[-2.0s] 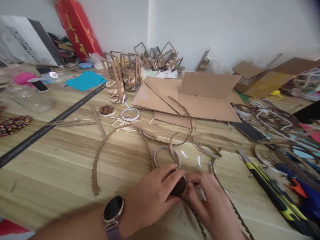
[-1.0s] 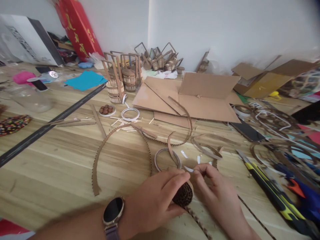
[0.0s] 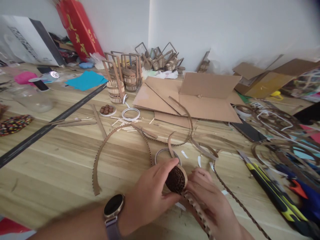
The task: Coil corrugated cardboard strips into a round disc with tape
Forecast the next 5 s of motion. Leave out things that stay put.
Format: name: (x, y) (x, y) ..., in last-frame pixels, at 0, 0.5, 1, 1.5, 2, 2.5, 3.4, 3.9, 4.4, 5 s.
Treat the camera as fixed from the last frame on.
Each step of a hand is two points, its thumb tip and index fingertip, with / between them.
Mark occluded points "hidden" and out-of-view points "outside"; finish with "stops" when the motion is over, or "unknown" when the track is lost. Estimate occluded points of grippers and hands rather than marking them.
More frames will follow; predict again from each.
corrugated cardboard coil: (177, 180) (179, 182) (178, 181) (175, 173) (174, 172) (178, 181) (179, 182) (180, 183) (181, 184) (181, 186)
left hand: (174, 191)/(179, 161) (175, 191)/(183, 167) (180, 180)/(182, 165) (178, 172)/(176, 157) (178, 172)/(175, 157) (178, 180)/(183, 167) (176, 181)/(185, 170) (175, 180)/(186, 172) (177, 181)/(189, 176) (177, 185)/(189, 179)
right hand: (188, 193)/(182, 197) (182, 189)/(182, 198) (183, 192)/(186, 196) (192, 196)/(198, 199) (194, 196)/(199, 199) (190, 182)/(191, 184) (187, 182)/(184, 177) (182, 184)/(178, 186) (180, 182)/(177, 191) (182, 185)/(178, 194)

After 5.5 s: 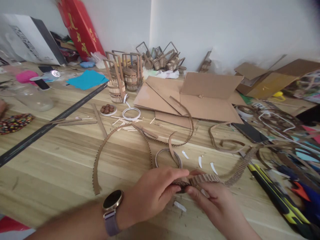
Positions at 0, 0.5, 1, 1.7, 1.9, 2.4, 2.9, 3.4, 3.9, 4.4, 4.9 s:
corrugated cardboard coil: (182, 185) (181, 180) (180, 180) (181, 181) (182, 179) (183, 179) (183, 180) (183, 177) (182, 179) (181, 177) (177, 181)
left hand: (177, 186)/(189, 175) (176, 181)/(181, 172) (175, 182)/(182, 175) (179, 182)/(185, 168) (176, 179)/(181, 168) (174, 179)/(183, 173) (175, 181)/(184, 174) (175, 176)/(184, 170) (170, 179)/(184, 173) (177, 182)/(181, 168) (178, 188)/(182, 184)
right hand: (183, 185)/(183, 199) (185, 183)/(182, 192) (187, 182)/(183, 186) (189, 182)/(187, 188) (189, 182)/(186, 187) (187, 183)/(183, 182) (186, 182)/(182, 186) (188, 181)/(184, 182) (187, 181)/(186, 189) (188, 182)/(183, 180) (186, 187)/(181, 189)

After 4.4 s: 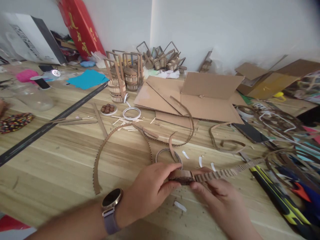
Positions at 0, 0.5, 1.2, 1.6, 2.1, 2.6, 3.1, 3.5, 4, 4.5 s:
left hand: (177, 182)/(182, 168) (178, 188)/(183, 184) (185, 191)/(187, 174) (180, 181)/(179, 182) (179, 183)/(176, 188) (179, 186)/(177, 189) (181, 186)/(185, 174) (179, 182)/(186, 171) (179, 184)/(187, 172) (180, 185)/(187, 171)
right hand: (189, 182)/(184, 180) (186, 187)/(182, 189) (188, 184)/(187, 190) (187, 183)/(186, 189) (191, 183)/(183, 181) (190, 185)/(187, 192) (189, 186)/(191, 196) (192, 183)/(191, 194) (190, 184)/(187, 190) (190, 184)/(189, 191)

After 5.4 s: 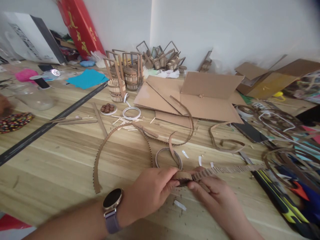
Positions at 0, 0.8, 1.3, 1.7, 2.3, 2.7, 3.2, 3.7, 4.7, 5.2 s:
left hand: (179, 181)/(178, 176) (176, 182)/(176, 177) (178, 178)/(183, 169) (175, 177)/(184, 170) (174, 182)/(184, 172) (178, 180)/(184, 169) (171, 181)/(183, 170) (175, 181)/(184, 169) (179, 186)/(180, 183) (179, 183)/(184, 176)
right hand: (189, 180)/(187, 189) (184, 179)/(184, 190) (189, 181)/(185, 184) (189, 183)/(185, 187) (186, 181)/(182, 182) (189, 181)/(185, 185) (187, 180)/(179, 174) (187, 180)/(182, 185) (185, 183)/(181, 184) (186, 183)/(180, 177)

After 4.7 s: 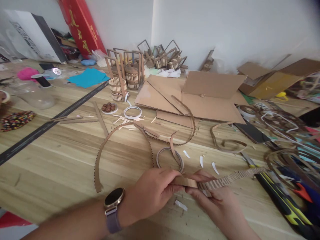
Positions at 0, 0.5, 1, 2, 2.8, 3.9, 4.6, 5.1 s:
corrugated cardboard coil: (185, 182) (187, 181) (185, 182) (186, 183) (187, 179) (182, 185) (174, 169) (178, 192)
double-sided tape roll: (170, 160) (170, 160) (170, 160) (170, 160) (170, 160) (170, 160) (176, 159) (180, 159)
left hand: (180, 186)/(182, 183) (181, 184)/(185, 176) (175, 180)/(184, 175) (180, 184)/(184, 179) (181, 194)/(189, 163) (190, 202)/(188, 169) (184, 183)/(179, 153) (183, 223)/(187, 179)
right hand: (186, 183)/(182, 184) (188, 184)/(182, 177) (188, 182)/(180, 175) (185, 184)/(178, 180) (184, 182)/(183, 191) (176, 196)/(175, 201) (178, 178)/(173, 173) (197, 171)/(187, 170)

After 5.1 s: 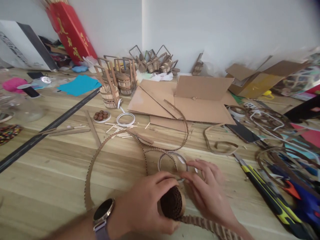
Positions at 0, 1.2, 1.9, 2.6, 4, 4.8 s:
corrugated cardboard coil: (173, 202) (177, 209) (174, 195) (172, 195) (172, 197) (174, 202)
double-sided tape roll: (173, 167) (172, 169) (167, 164) stops
short piece of white tape: hidden (186, 177) (196, 185) (182, 207) (181, 200) (183, 200)
left hand: (178, 235)/(181, 187) (183, 238)/(183, 192) (180, 218)/(178, 176) (183, 223)/(179, 180) (187, 228)/(180, 185) (179, 225)/(182, 188)
right hand: (190, 177)/(181, 177) (190, 174)/(188, 179) (201, 187)/(197, 185) (186, 207)/(187, 209) (184, 204)/(179, 207) (180, 206)/(181, 184)

